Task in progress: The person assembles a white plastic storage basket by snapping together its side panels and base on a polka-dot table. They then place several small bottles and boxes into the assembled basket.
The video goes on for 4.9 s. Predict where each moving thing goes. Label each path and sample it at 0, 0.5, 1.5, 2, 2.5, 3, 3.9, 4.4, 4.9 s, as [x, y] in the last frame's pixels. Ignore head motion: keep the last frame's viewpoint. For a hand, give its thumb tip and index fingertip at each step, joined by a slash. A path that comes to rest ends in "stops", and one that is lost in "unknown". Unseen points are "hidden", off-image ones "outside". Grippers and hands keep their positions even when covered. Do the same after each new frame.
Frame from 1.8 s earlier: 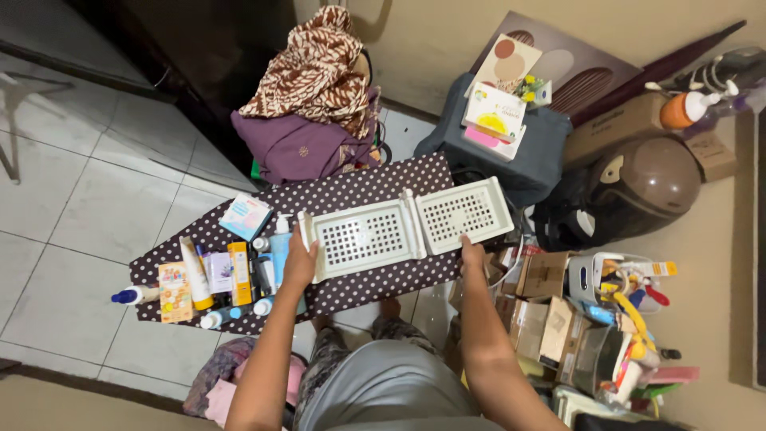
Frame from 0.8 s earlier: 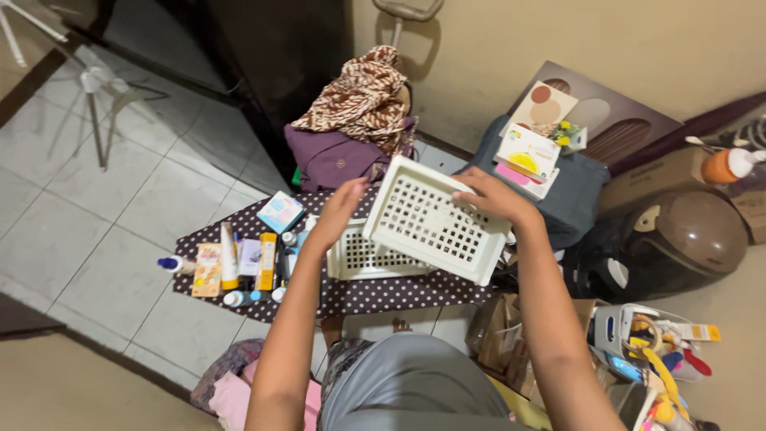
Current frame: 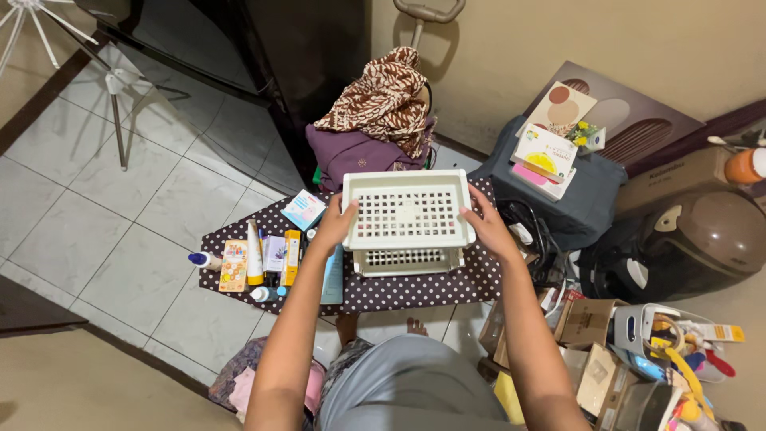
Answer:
white perforated plastic tray: [407, 211] [406, 232] [412, 229] [449, 220] [490, 214] [518, 216] [528, 208] [525, 212] [519, 212]
white plastic basket base with side panels: [407, 254] [407, 254] [407, 262] [398, 228] [431, 225] [463, 220] [464, 213] stops
left hand: [355, 202]/[348, 196] [356, 224]/[349, 218] [374, 270]/[360, 232] [410, 254]/[401, 214] [442, 257]/[442, 215] [480, 257]/[490, 213] stops
right hand: [461, 210]/[463, 185] [455, 230]/[461, 209] [466, 222]/[469, 205] [480, 233]/[482, 210] [466, 214]/[466, 200] [511, 216]/[505, 204] [512, 209]/[513, 197] [505, 210]/[507, 199] [499, 211]/[501, 199]

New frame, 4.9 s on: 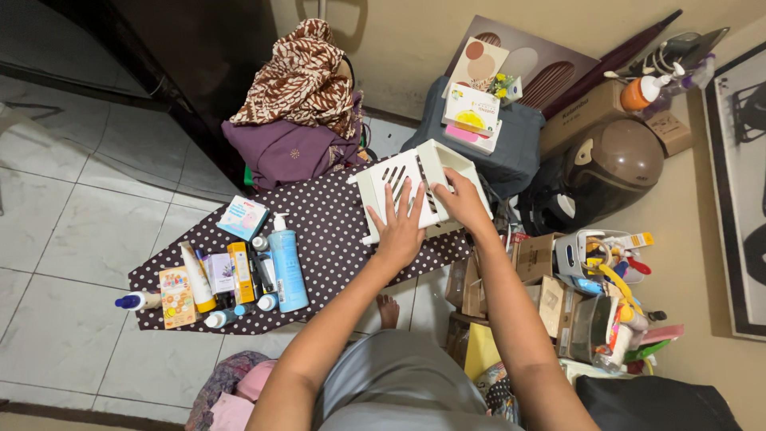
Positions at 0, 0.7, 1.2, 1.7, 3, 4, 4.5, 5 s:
white perforated plastic tray: [452, 183] [448, 186] [438, 184] [437, 187] [438, 174] [441, 182] [438, 183] [446, 195]
left hand: [423, 230]/[422, 187] [402, 227]/[407, 189] [395, 220]/[400, 179] [394, 221]/[396, 176] [403, 209]/[403, 168] [417, 231]/[400, 149] [402, 198]/[379, 155] [363, 190]/[372, 194]
right hand: [433, 186]/[433, 173] [420, 189]/[424, 174] [416, 186]/[420, 172] [414, 183]/[415, 172] [421, 174]/[424, 167] [422, 169]/[418, 162] [422, 169]/[417, 165] [425, 178]/[420, 173]

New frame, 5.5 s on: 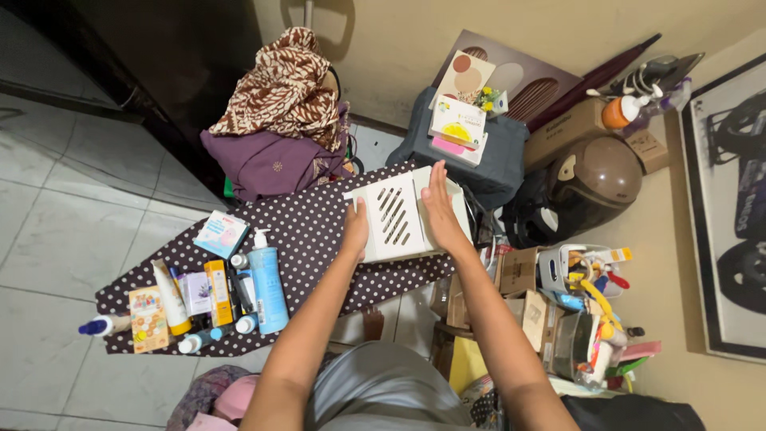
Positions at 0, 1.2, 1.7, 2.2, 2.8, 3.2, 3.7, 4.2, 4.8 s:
white perforated plastic tray: [440, 210] [438, 217] [366, 226] [317, 232] [284, 232] [278, 233] [281, 233] [278, 236] [281, 243]
white plastic basket base with side panels: [390, 218] [376, 224] [361, 238] [377, 223] [343, 250] [339, 247] [339, 248] [340, 247] [343, 241]
left hand: [359, 198]/[363, 201] [366, 201]/[355, 198] [284, 219]/[305, 227] [381, 213]/[362, 211] [313, 216]/[305, 222] [298, 213]/[291, 220] [304, 213]/[298, 222] [304, 213]/[299, 219] [291, 186]/[267, 164]
right hand: [427, 188]/[438, 163] [422, 178]/[425, 154] [415, 225]/[426, 211] [378, 245]/[382, 227] [343, 220]/[344, 198] [335, 216]/[337, 195] [332, 215]/[334, 195] [341, 210]/[344, 189] [376, 216]/[378, 201]

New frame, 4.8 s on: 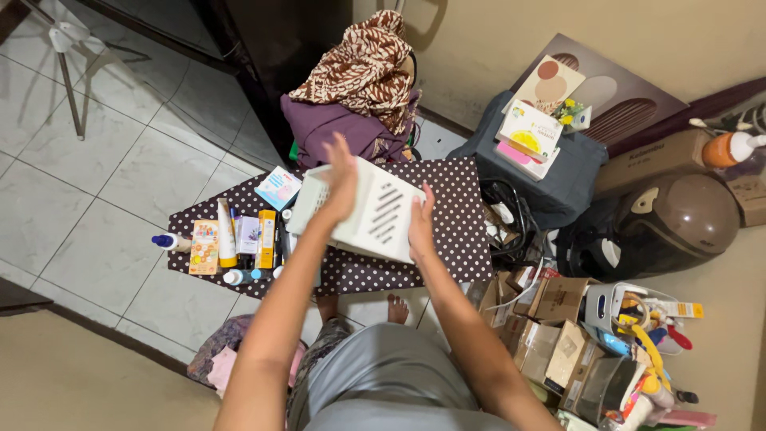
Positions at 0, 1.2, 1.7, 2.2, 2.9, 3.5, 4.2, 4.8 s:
white perforated plastic tray: [326, 204] [340, 206] [346, 211] [361, 213] [394, 204] [384, 217] [350, 222] [350, 222]
white plastic basket base with side panels: [383, 217] [401, 219] [406, 225] [418, 225] [392, 216] [382, 230] hidden hidden
left hand: [345, 149]/[329, 127] [386, 181]/[367, 147] [394, 185]/[375, 153] [414, 206]/[403, 173] [447, 218]/[435, 192] [412, 275]/[405, 294] [368, 288]/[369, 284] [281, 282]/[265, 300]
right hand: [420, 200]/[425, 187] [429, 203]/[434, 191] [429, 206]/[434, 193] [433, 209]/[429, 198] [447, 191]/[437, 189] [433, 209]/[421, 208] [453, 196]/[444, 190] [448, 215]/[457, 208]

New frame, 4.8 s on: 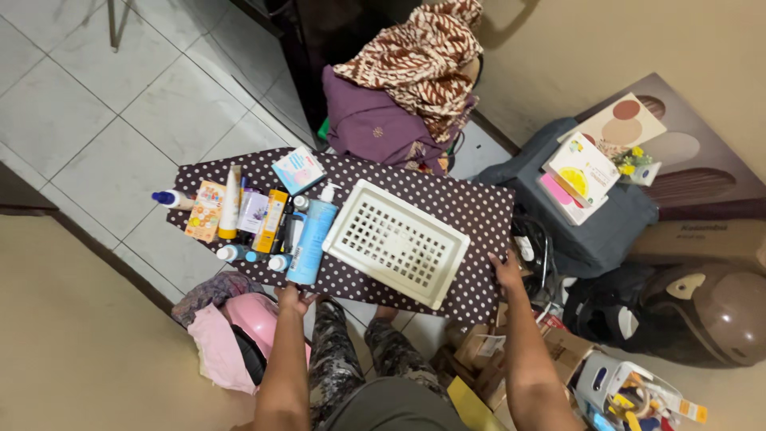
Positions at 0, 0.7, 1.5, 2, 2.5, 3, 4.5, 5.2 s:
polka-dot ironing board: [349, 233] [326, 226] [327, 227] [329, 235] [327, 237] [370, 229] [359, 245] [348, 229]
left hand: [294, 269]/[275, 281] [272, 249]/[252, 258] [257, 253]/[266, 248] [267, 296]/[273, 297] [258, 275]/[242, 276] [496, 231]/[500, 219] [335, 309]/[336, 307] [310, 279]/[320, 281]
right hand: [486, 249]/[497, 242] [464, 260]/[477, 251] [460, 278]/[477, 272] [452, 287]/[462, 281] [457, 286]/[463, 294] [493, 283]/[493, 270] [426, 212]/[424, 192] [400, 177]/[411, 182]

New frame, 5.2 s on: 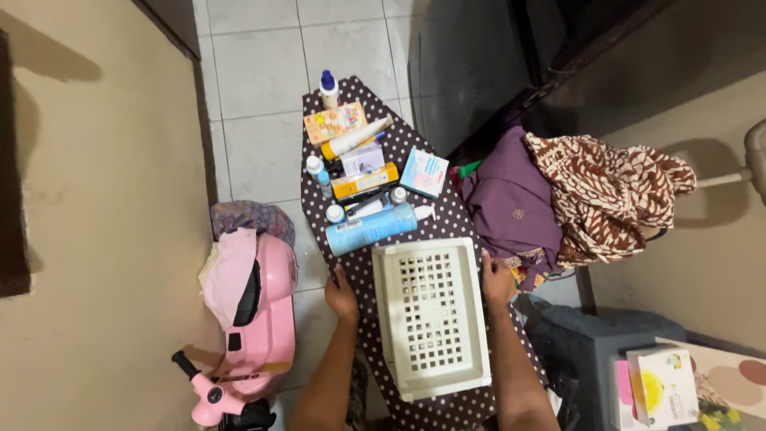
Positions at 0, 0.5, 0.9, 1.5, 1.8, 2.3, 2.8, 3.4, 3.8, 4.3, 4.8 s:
polka-dot ironing board: [407, 257] [407, 270] [398, 248] [392, 218] [393, 214] [387, 223] [378, 248] [378, 248] [378, 248] hidden hidden
left hand: [339, 269]/[343, 277] [340, 283]/[345, 292] [329, 257]/[332, 267] [274, 192]/[265, 188] [281, 168]/[279, 152] [345, 293]/[335, 275] [462, 387]/[466, 379] [527, 365]/[531, 354] [482, 340]/[482, 330] [456, 319]/[456, 311] [459, 318]/[459, 312]
right hand: [484, 253]/[488, 265] [483, 262]/[487, 271] [474, 243]/[477, 251] [466, 209]/[470, 220] [467, 207]/[469, 219] [467, 237]/[481, 221] [521, 367]/[535, 351] [555, 404]/[562, 392] [532, 379]/[539, 367] [503, 357]/[508, 347] [510, 358]/[515, 349]

